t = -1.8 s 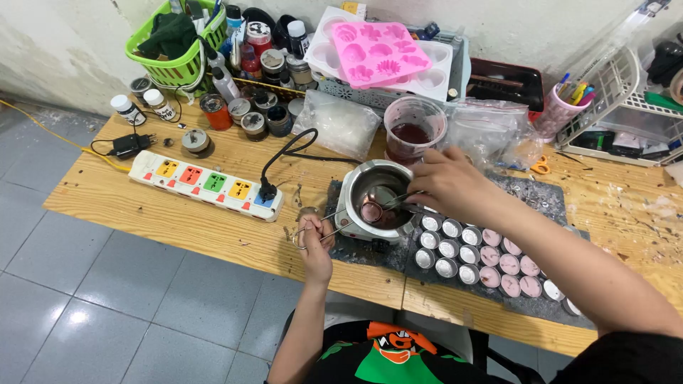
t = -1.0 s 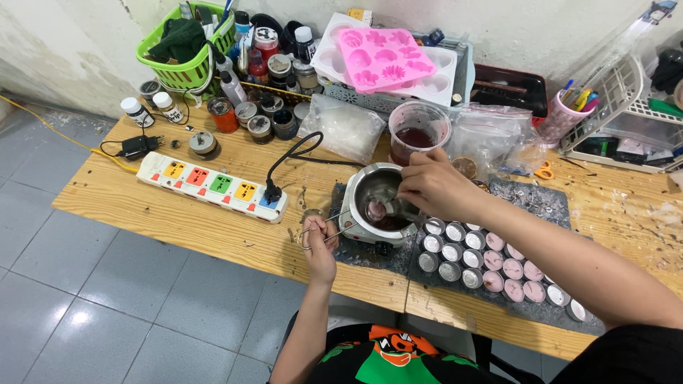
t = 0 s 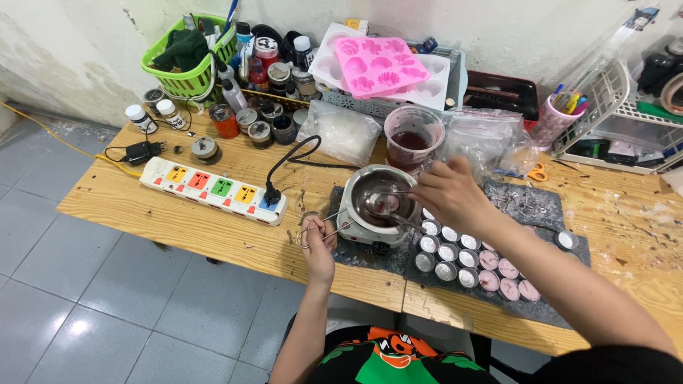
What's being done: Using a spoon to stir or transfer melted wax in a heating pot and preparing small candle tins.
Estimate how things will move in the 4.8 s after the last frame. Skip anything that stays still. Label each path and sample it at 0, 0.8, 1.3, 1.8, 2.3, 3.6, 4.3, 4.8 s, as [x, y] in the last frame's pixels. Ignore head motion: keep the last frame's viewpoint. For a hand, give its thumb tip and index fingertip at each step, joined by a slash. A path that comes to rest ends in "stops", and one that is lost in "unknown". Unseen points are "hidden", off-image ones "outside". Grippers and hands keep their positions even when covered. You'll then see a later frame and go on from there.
metal spoon: [397, 218] [397, 218] [397, 218] [397, 218] [397, 218] [397, 218] [399, 211] [415, 192]
metal tweezers: [401, 193] [440, 213] [443, 213] [453, 217] [592, 236] [521, 239] [510, 240] [510, 240]
small silver candle tin: [384, 203] [407, 209] [409, 208] [415, 207] [548, 229] stops
right hand: [410, 200]/[413, 195] [450, 221]/[451, 216] [451, 222]/[454, 218] [462, 227]/[463, 221] [597, 237]/[599, 240] [519, 241]/[526, 243] [406, 227]/[406, 213] [438, 206]/[432, 194]

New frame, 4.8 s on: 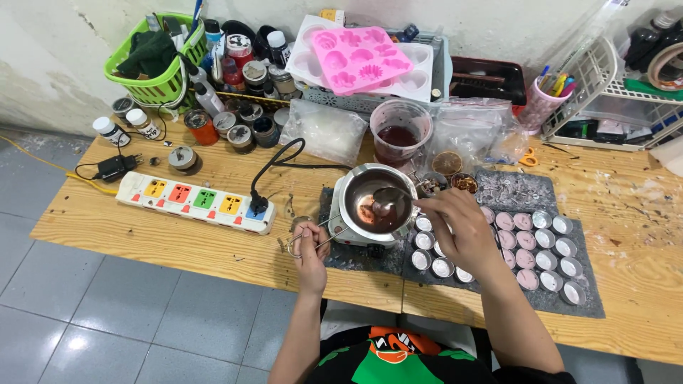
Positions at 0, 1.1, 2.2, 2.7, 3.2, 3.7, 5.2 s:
metal spoon: [403, 198] [403, 203] [390, 214] [390, 216] [397, 199] [395, 202] [401, 194]
left hand: [308, 229]/[317, 233] [305, 229]/[316, 232] [324, 242]/[290, 215] [343, 239]/[330, 218] stops
right hand: [428, 211]/[421, 200] [424, 211]/[416, 201] [413, 221]/[399, 211] [411, 224]/[395, 214] [420, 210]/[410, 198] [413, 208]/[406, 200] [415, 196]/[411, 190]

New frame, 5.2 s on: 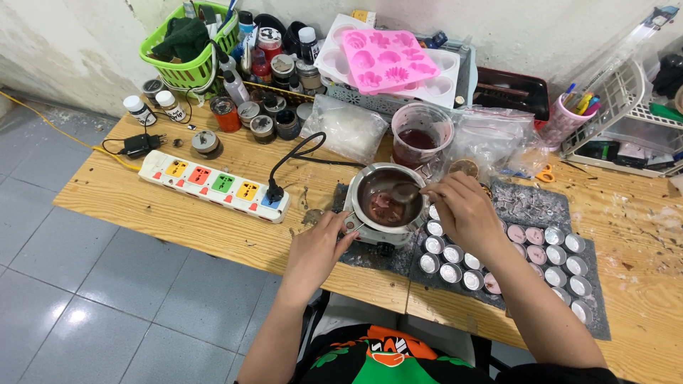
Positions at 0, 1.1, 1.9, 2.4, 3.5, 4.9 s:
metal spoon: [416, 191] [412, 190] [401, 194] [399, 194] [409, 191] [412, 193]
right hand: [428, 196]/[425, 190] [428, 196]/[425, 189] [420, 204]/[415, 196] [417, 208]/[411, 199] [424, 206]/[418, 197] [424, 205]/[420, 197]

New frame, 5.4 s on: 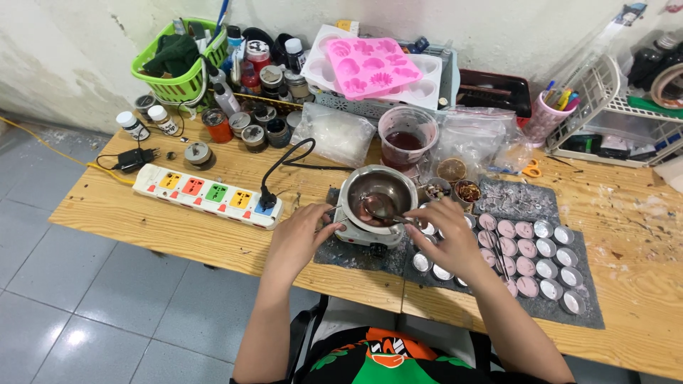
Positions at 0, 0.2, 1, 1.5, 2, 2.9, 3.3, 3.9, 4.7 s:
metal tweezers: [496, 252] [496, 252] [426, 213] [388, 192] [381, 189] [412, 181] [540, 180] [527, 186] [579, 238]
right hand: [408, 228]/[407, 217] [489, 215]/[488, 206] [530, 237]/[540, 238] [400, 192]/[402, 185] [394, 192]/[395, 187] [432, 191]/[425, 182] [532, 186]/[536, 186] [521, 188]/[527, 191] [547, 232]/[550, 225]

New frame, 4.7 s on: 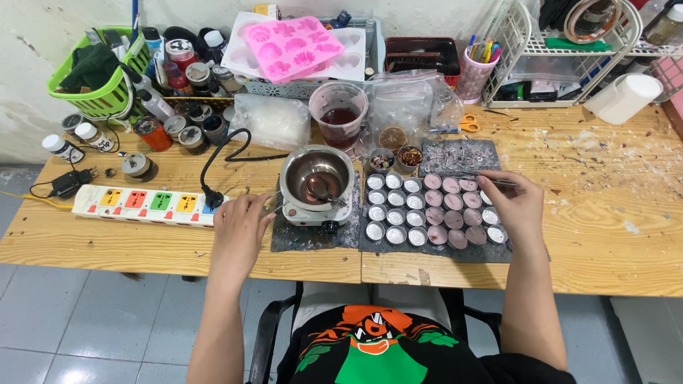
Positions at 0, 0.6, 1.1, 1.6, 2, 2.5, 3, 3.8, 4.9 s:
metal spoon: [332, 198] [332, 198] [332, 198] [332, 198] [332, 198] [332, 198] [332, 198] [336, 180] [347, 183]
metal tweezers: [493, 180] [499, 224] [480, 228] [495, 223] [399, 161] [353, 170] [417, 204] hidden hidden
pink tealight candle in a tin: [437, 235] [437, 235] [435, 234] [443, 217] [355, 165] [316, 176] stops
left hand: [274, 218]/[267, 193] [279, 222]/[270, 197] [283, 226]/[269, 204] [287, 228]/[275, 210] [294, 229]/[279, 212] [290, 231]/[277, 211] [276, 214]/[262, 193] [290, 218]/[277, 207] [290, 218]/[275, 204]
right hand: [479, 182]/[481, 175] [487, 219]/[497, 208] [470, 227]/[475, 217] [486, 221]/[492, 215] [401, 162]/[403, 156] [358, 174]/[360, 169] [415, 204]/[420, 206] [344, 174]/[340, 170] [377, 164]/[366, 168]

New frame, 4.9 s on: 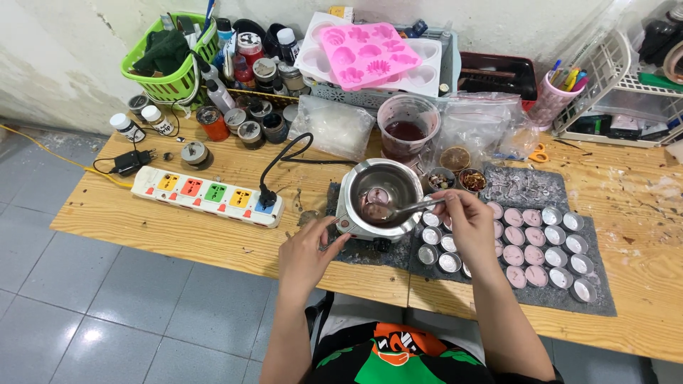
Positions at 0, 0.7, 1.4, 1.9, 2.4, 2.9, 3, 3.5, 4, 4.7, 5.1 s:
metal spoon: [411, 209] [408, 193] [409, 207] [401, 200] [404, 197] [405, 213] [405, 199] [408, 192] [404, 203] [399, 199] [403, 203]
right hand: [448, 195]/[434, 197] [433, 205]/[426, 197] [426, 221]/[420, 214] [416, 214]/[412, 205] [418, 214]/[415, 206] [418, 217]/[414, 210] [424, 209]/[421, 203] [432, 208]/[423, 199] [418, 213]/[413, 208] [417, 215]/[411, 208] [425, 216]/[418, 209]

